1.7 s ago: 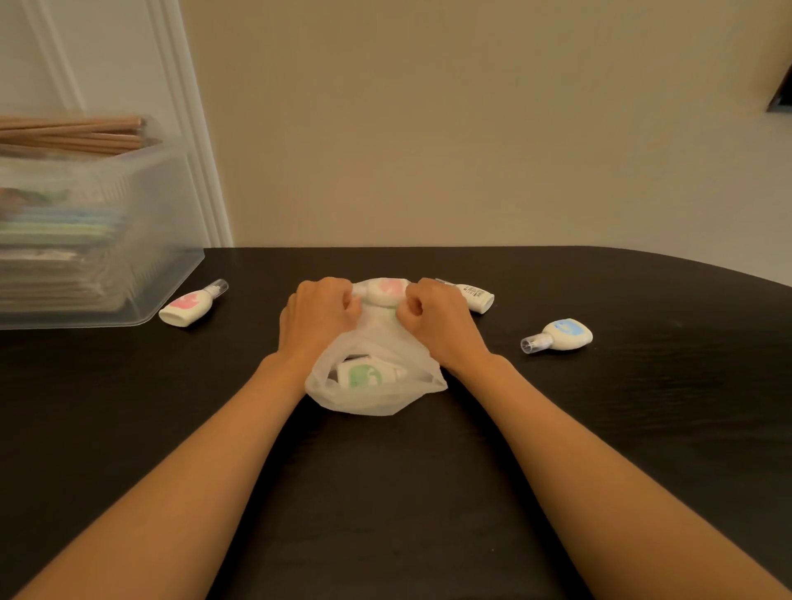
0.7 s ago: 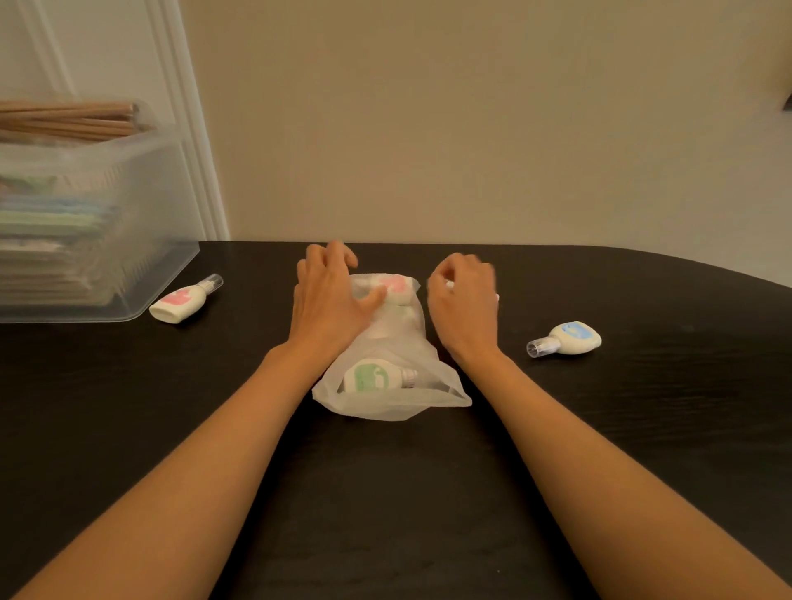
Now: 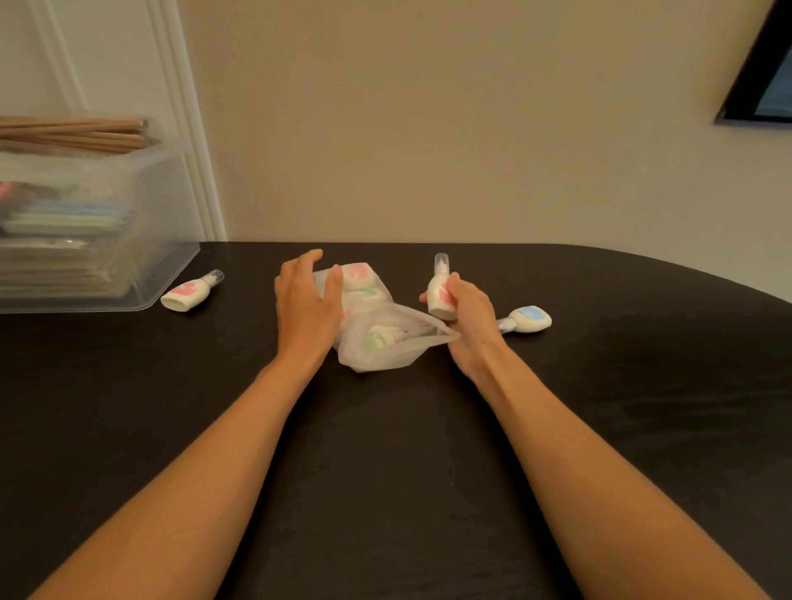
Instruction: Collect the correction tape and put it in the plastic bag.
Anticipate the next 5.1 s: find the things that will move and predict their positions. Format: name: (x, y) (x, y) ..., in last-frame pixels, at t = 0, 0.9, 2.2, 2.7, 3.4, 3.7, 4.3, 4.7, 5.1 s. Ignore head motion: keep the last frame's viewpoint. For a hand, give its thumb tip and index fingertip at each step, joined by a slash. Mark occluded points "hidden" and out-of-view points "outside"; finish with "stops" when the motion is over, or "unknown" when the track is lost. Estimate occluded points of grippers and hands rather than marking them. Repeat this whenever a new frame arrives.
translucent plastic bag: (374, 319) (374, 326) (371, 321) (361, 316) (353, 309) (358, 313) (366, 317) (366, 319) (357, 317)
pink-labeled correction tape: (441, 291) (457, 354) (390, 338) hidden hidden hidden hidden hidden hidden
blue-labeled correction tape: (526, 320) (526, 320) (526, 320) (526, 320) (526, 320) (526, 320) (526, 320) (516, 335) (407, 316)
left hand: (333, 261)/(317, 243) (377, 318)/(369, 330) (360, 312)/(354, 306) (337, 307)/(340, 300) (354, 322)/(357, 305) (355, 322)/(360, 292) (354, 321)/(343, 273) (354, 335)/(341, 310) (343, 332)/(346, 331)
right hand: (447, 279)/(429, 283) (434, 311)/(422, 313) (405, 332)/(410, 350) (399, 332)/(407, 356) (394, 300)/(390, 311) (416, 329)/(390, 335) (480, 299)/(468, 286) (500, 336)/(495, 325) (431, 317)/(422, 306)

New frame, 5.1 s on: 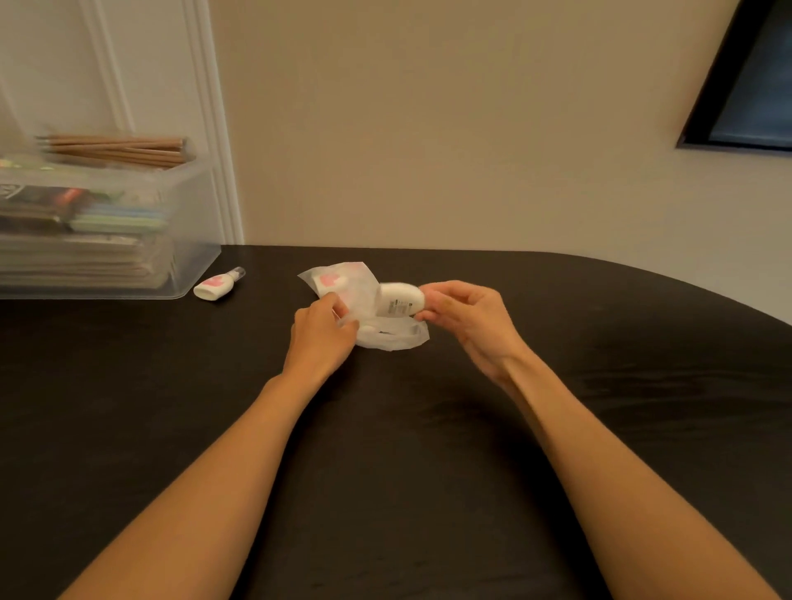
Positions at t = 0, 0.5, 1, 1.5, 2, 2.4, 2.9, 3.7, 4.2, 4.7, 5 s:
translucent plastic bag: (361, 304) (359, 302) (366, 298) (360, 300) (351, 290) (359, 299) (360, 301) (358, 302) (358, 298) (332, 283) (327, 282)
blue-labeled correction tape: (402, 299) (381, 316) (385, 307) (377, 305) (373, 298) (370, 292) (367, 285) (367, 282) (369, 277) (348, 265) (343, 265)
left hand: (350, 316)/(352, 315) (346, 311)/(346, 327) (366, 289)/(364, 303) (353, 300)/(350, 307) (347, 289)/(347, 298) (367, 304)/(345, 293) (323, 290)/(324, 274) (317, 291)/(334, 288) (318, 292)/(335, 292) (273, 258)/(278, 290) (240, 289)/(231, 273)
right hand: (422, 300)/(415, 291) (401, 318)/(395, 303) (384, 301)/(390, 305) (392, 303)/(392, 299) (370, 291)/(372, 300) (393, 296)/(393, 264) (382, 310)/(387, 312) (372, 309)/(372, 310) (376, 307)/(379, 313) (342, 294)/(331, 282) (339, 290)/(332, 281)

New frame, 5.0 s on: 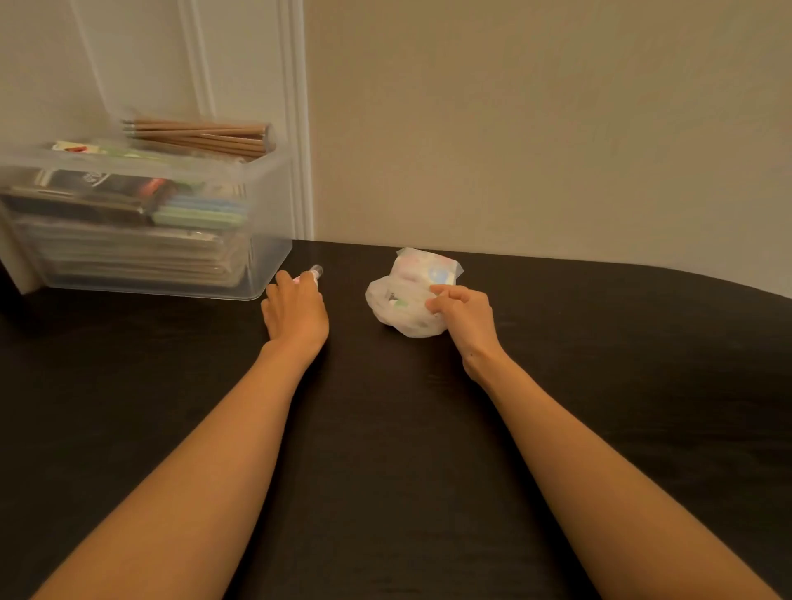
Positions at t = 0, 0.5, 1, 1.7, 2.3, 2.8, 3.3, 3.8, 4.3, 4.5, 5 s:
translucent plastic bag: (413, 293) (423, 298) (463, 318) (467, 313) (456, 310) (454, 311) (455, 308) (464, 312) (461, 314) (460, 309) (456, 304)
blue-labeled correction tape: (439, 277) (442, 279) hidden hidden (463, 285) (464, 291) (462, 289) (464, 285) (465, 284) (463, 279) (459, 274)
pink-labeled correction tape: (301, 281) (353, 295) (452, 290) (535, 344) (482, 344) (453, 328) hidden hidden hidden hidden hidden
left hand: (316, 293)/(306, 275) (355, 296)/(345, 282) (446, 283)/(434, 270) (464, 345)/(465, 309) (451, 338)/(438, 320) (443, 304)/(447, 311) (446, 313)/(438, 297) (437, 306)/(437, 283) (428, 290)/(433, 284) (420, 299)/(431, 281) (442, 304)/(430, 275)
right hand: (427, 304)/(419, 293) (451, 314)/(440, 316) (518, 325)/(505, 335) (561, 316)/(554, 326) (499, 351)/(500, 344) (469, 317)/(467, 319) (485, 312)/(489, 312) (500, 354)/(522, 371) (497, 356)/(515, 372) (491, 363)/(518, 379) (490, 332)/(493, 338)

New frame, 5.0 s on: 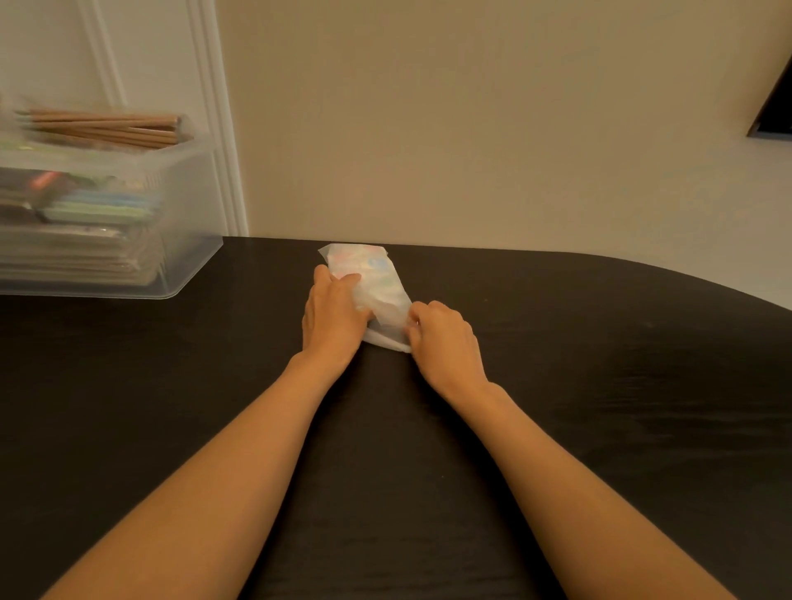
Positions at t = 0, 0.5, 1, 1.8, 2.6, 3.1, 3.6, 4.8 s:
translucent plastic bag: (376, 294) (374, 288) (374, 295) (369, 310) (367, 302) (368, 290) (365, 281) (366, 273)
left hand: (363, 295)/(353, 266) (337, 295)/(339, 260) (345, 321)/(340, 288) (322, 353)/(336, 364) (344, 336)/(343, 331) (343, 325)/(326, 308) (332, 309)/(334, 297) (349, 294)/(352, 287)
right hand: (408, 320)/(410, 326) (381, 322)/(412, 296) (428, 331)/(427, 326) (442, 357)/(436, 366) (417, 333)/(414, 323) (404, 326)/(418, 316) (406, 303)/(411, 296) (416, 284)/(410, 276)

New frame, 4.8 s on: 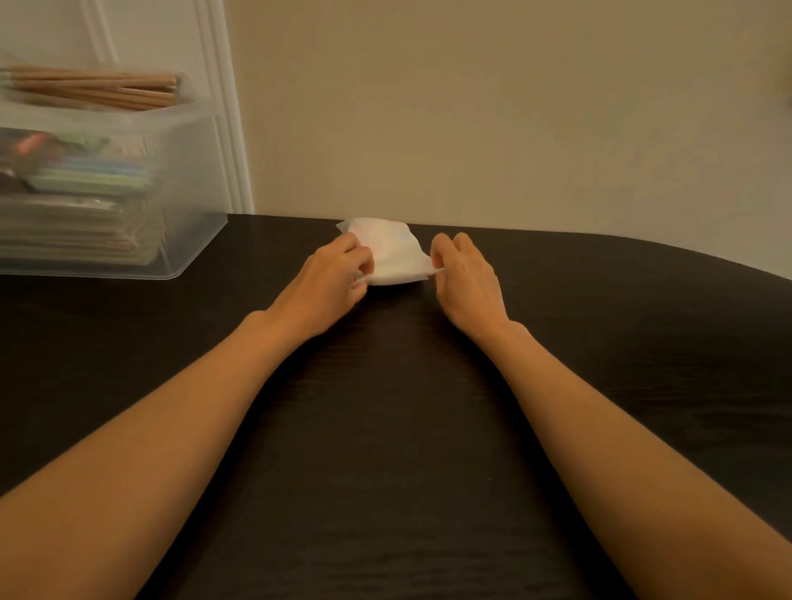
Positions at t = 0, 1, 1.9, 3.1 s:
translucent plastic bag: (387, 252) (429, 269) (321, 109) (82, 145)
blue-labeled correction tape: hidden hidden (316, 87) (89, 134)
left hand: (368, 275)/(372, 267) (372, 230)/(361, 209) (261, 60)/(274, 99) (34, 76)/(57, 100)
right hand: (441, 264)/(434, 256) (477, 267)/(476, 268) (377, 107)/(363, 92) (160, 118)/(139, 121)

